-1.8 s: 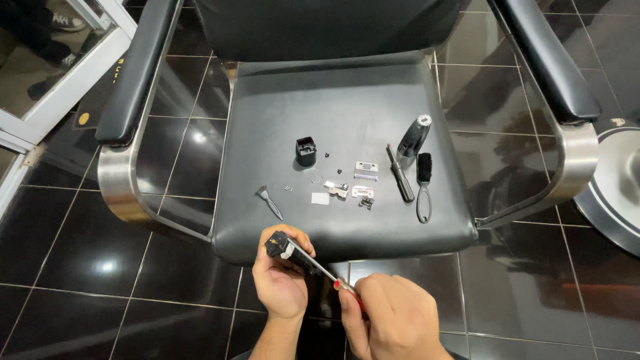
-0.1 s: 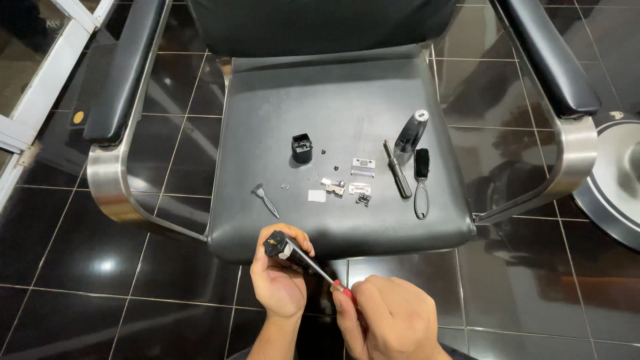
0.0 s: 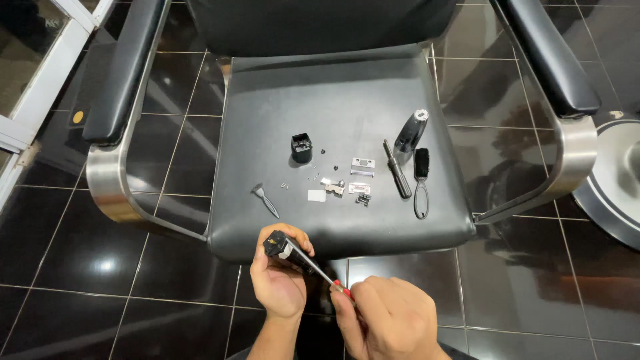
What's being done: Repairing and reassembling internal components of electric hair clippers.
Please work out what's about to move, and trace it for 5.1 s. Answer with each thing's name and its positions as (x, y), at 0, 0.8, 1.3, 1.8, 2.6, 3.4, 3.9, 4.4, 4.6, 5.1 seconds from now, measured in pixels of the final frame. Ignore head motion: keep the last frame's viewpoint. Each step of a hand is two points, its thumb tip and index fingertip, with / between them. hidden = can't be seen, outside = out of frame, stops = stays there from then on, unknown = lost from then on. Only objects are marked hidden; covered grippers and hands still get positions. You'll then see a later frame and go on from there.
right hand: (338, 288)/(358, 307) (336, 299)/(348, 298) (333, 297)/(354, 305) (336, 298)/(350, 297) (333, 297)/(355, 303) (338, 288)/(356, 300) (329, 302)/(356, 302) (338, 298)/(353, 295) (337, 292)/(354, 299) (331, 292)/(358, 305)

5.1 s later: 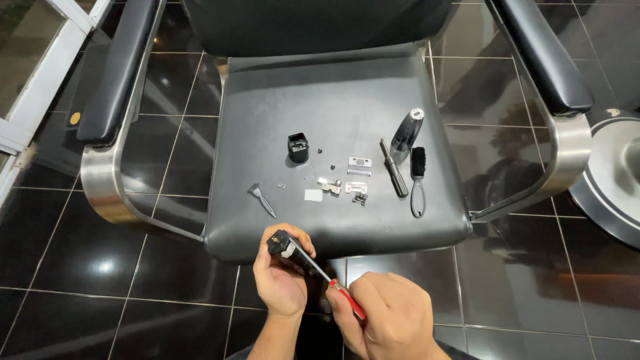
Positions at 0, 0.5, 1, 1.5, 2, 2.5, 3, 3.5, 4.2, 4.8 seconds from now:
right hand: (329, 291)/(356, 304) (335, 299)/(346, 287) (334, 289)/(351, 297) (329, 300)/(345, 284) (333, 287)/(348, 288) stops

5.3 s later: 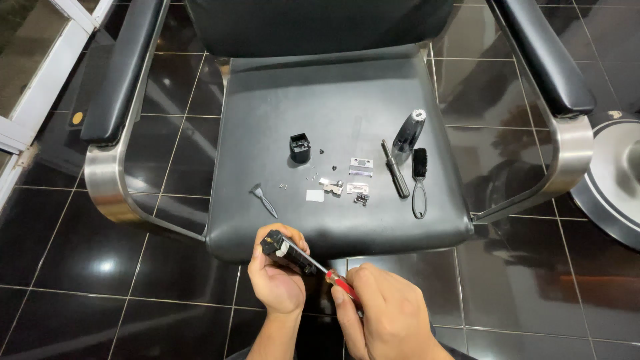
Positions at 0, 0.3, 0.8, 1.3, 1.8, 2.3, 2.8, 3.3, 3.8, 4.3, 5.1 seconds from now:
black hair clipper body: (288, 252) (288, 252) (287, 252) (287, 252) (281, 247) (303, 274) (304, 273) (285, 266) (276, 267) (270, 265) (276, 265)
red-handled screwdriver: (331, 276) (331, 276) (331, 275) (332, 275) (362, 286) (402, 261) (396, 261) (338, 228) (291, 226) (287, 217) (291, 212)
left hand: (258, 246)/(286, 237) (257, 246)/(285, 237) (257, 246)/(285, 236) (257, 247)/(285, 236) (244, 231)/(277, 221) (278, 237)/(315, 237) (276, 234)/(311, 235) (267, 231)/(288, 229) (252, 233)/(282, 228) (247, 233)/(272, 229) (252, 233)/(277, 231)
right hand: (337, 290)/(350, 291) (337, 288)/(348, 287) (337, 288)/(349, 286) (337, 288)/(350, 285) (368, 289)/(382, 294) (413, 254)/(413, 265) (404, 245)/(409, 254) (329, 232)/(334, 225) (305, 235)/(289, 201) (296, 223)/(290, 191) (301, 215)/(295, 204)

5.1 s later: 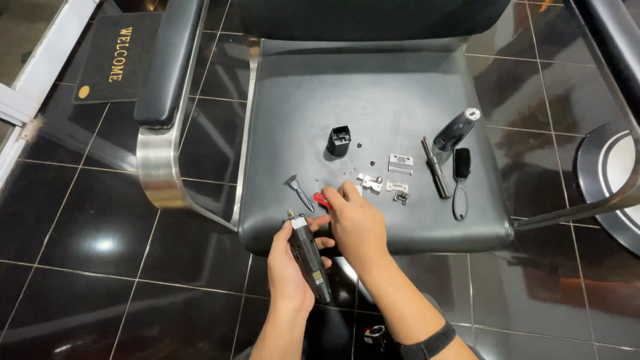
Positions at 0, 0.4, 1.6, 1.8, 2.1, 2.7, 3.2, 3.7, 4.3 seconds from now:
black hair clipper body: (309, 257) (309, 256) (360, 261) (378, 264) stops
red-handled screwdriver: (323, 202) (325, 200) (412, 233) (424, 244) (423, 249) (414, 252) (395, 251) stops
left hand: (285, 222)/(310, 221) (285, 222)/(311, 221) (340, 223)/(367, 223) (362, 225)/(389, 227) (366, 226)/(394, 230) (362, 227)/(385, 227) (358, 226)/(379, 225) stops
right hand: (334, 206)/(328, 195) (336, 207)/(332, 195) (389, 234)/(385, 237) (399, 246)/(394, 249) (398, 249)/(392, 252) (390, 249)/(388, 252) (379, 256)/(376, 249) stops

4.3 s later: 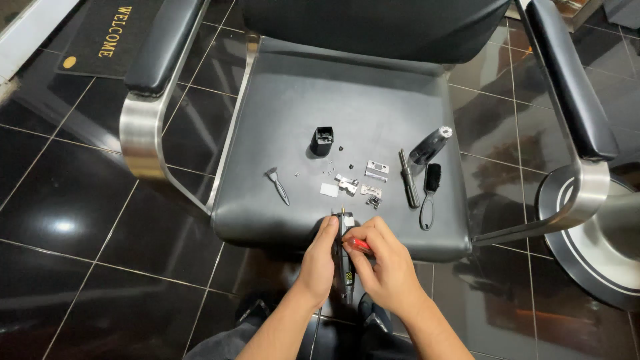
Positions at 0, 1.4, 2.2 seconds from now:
red-handled screwdriver: (361, 245) (384, 256) (384, 248)
left hand: (331, 221)/(349, 225) (320, 212)/(356, 219) (322, 213)/(350, 223)
right hand: (350, 247)/(349, 238) (386, 257)/(392, 249) (381, 250)/(408, 236)

